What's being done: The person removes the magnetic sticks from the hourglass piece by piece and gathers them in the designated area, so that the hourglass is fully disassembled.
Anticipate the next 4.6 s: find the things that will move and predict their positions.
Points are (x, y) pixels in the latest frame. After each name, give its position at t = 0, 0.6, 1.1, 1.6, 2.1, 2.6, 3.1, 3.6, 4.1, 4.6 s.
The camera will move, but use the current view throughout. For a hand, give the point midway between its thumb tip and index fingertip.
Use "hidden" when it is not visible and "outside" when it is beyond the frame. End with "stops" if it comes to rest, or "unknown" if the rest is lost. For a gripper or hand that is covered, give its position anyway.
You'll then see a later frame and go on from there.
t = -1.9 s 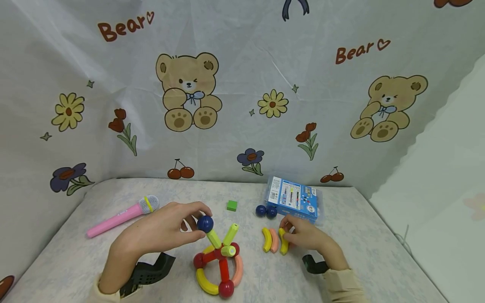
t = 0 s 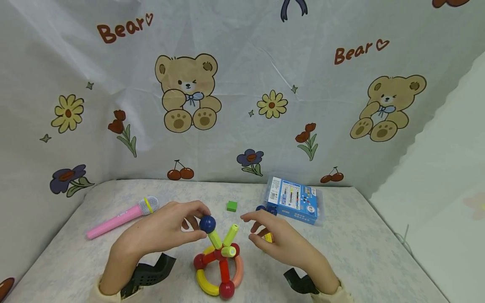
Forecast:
dark blue magnetic ball: (208, 224) (214, 226) (219, 224) (228, 225) (229, 226) (230, 226) (226, 228) (228, 228) (228, 228) (233, 230)
light green magnetic stick: (215, 239) (220, 241) (222, 241) (224, 241) (225, 240) (225, 240) (224, 240) (225, 240) stops
left hand: (211, 230) (216, 232) (221, 232) (229, 238) (229, 244) (228, 245) (229, 243) (230, 244) stops
right hand: (247, 230) (234, 241) (235, 234) (234, 235) (234, 236) (234, 236) (231, 240) (233, 240) stops

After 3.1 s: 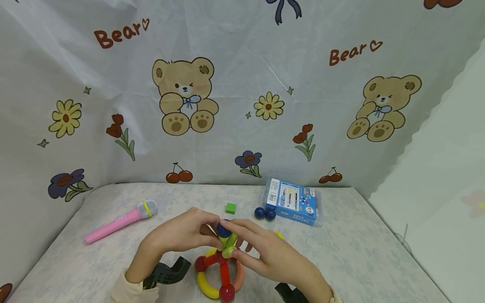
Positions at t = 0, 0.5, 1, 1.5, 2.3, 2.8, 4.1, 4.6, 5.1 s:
dark blue magnetic ball: (224, 229) (226, 230) (226, 229) (231, 231) (251, 217) (278, 202) (282, 216) stops
left hand: (228, 244) (228, 245) (229, 244) (230, 247) (225, 248) (223, 249) (228, 258) stops
right hand: (229, 241) (231, 242) (230, 239) (233, 239) (253, 222) (280, 206) (285, 219) stops

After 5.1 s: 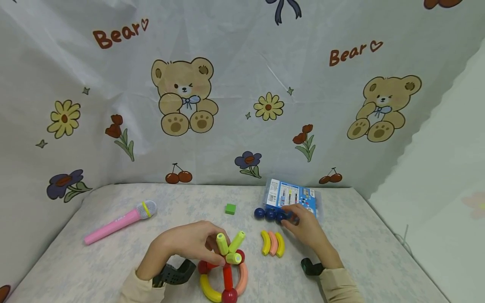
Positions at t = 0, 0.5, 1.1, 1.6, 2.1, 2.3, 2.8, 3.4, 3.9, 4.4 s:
light green magnetic stick: (237, 242) (237, 242) (237, 240) (239, 245) (242, 246) (243, 247) (241, 262) (247, 257) (243, 264) (244, 282)
light green magnetic stick: (233, 258) (233, 258) (233, 258) (233, 258) (233, 258) (233, 258) (231, 276) (240, 274) (234, 278) (236, 299)
light green magnetic stick: (222, 243) (222, 243) (223, 242) (223, 242) (223, 242) (223, 242) (217, 265) (225, 262) (222, 262) (224, 286)
magnetic hourglass structure with red pyramid and ring base: (224, 273) (224, 273) (225, 271) (225, 272) (224, 273) (225, 272) (232, 286) (230, 273) (220, 283) (220, 294)
left hand: (229, 261) (227, 262) (229, 259) (229, 260) (229, 260) (230, 258) (229, 272) (231, 257) (227, 265) (225, 285)
right hand: (285, 217) (271, 215) (246, 238) (244, 246) (243, 249) (244, 251) (241, 266) (248, 261) (245, 267) (244, 283)

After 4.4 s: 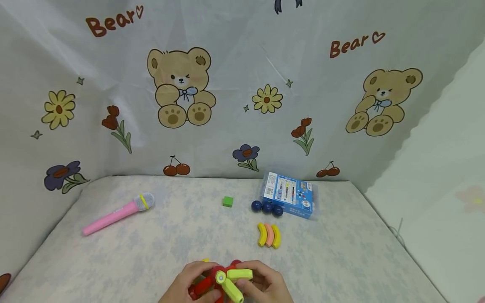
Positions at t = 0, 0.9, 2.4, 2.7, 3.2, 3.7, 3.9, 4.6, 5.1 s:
light green magnetic stick: (239, 274) (266, 264) stops
right hand: (240, 274) (266, 256) (258, 263) (249, 273) (239, 288) unknown

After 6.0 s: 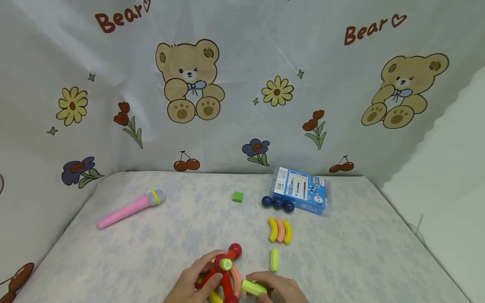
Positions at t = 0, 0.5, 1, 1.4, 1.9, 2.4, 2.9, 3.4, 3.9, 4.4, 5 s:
light green magnetic stick: (254, 288) (276, 257) (291, 256) (288, 262) (285, 257) stops
light green magnetic stick: (226, 264) (225, 264) (226, 261) (226, 261) (226, 262) (226, 261) (227, 261) (234, 269) (241, 278) (246, 282) (258, 287)
magnetic hourglass structure with red pyramid and ring base: (221, 275) (221, 274) (223, 272) (223, 272) (223, 273) (223, 273) (223, 274) (230, 279) (231, 282) (230, 282) (224, 273)
left hand: (227, 264) (226, 263) (227, 261) (228, 261) (227, 261) (228, 260) (229, 260) (235, 272) (236, 276) (235, 275) (226, 261)
right hand: (253, 284) (280, 259) (298, 248) (292, 253) (283, 259) (281, 259) (276, 264) (253, 287) (244, 302) (250, 293) (262, 282)

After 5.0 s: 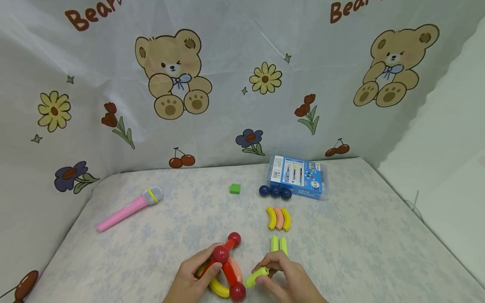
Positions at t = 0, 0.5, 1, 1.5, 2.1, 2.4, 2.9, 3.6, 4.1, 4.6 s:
light green magnetic stick: (283, 246) (283, 246) (283, 246) (283, 246) (278, 246) (276, 246) stops
light green magnetic stick: (257, 276) (286, 248) (292, 247) (288, 245) (285, 247) (283, 247) stops
right hand: (261, 271) (288, 242) (294, 235) (286, 245) (279, 249) (280, 250) (280, 251) (279, 248) (268, 257) (261, 266)

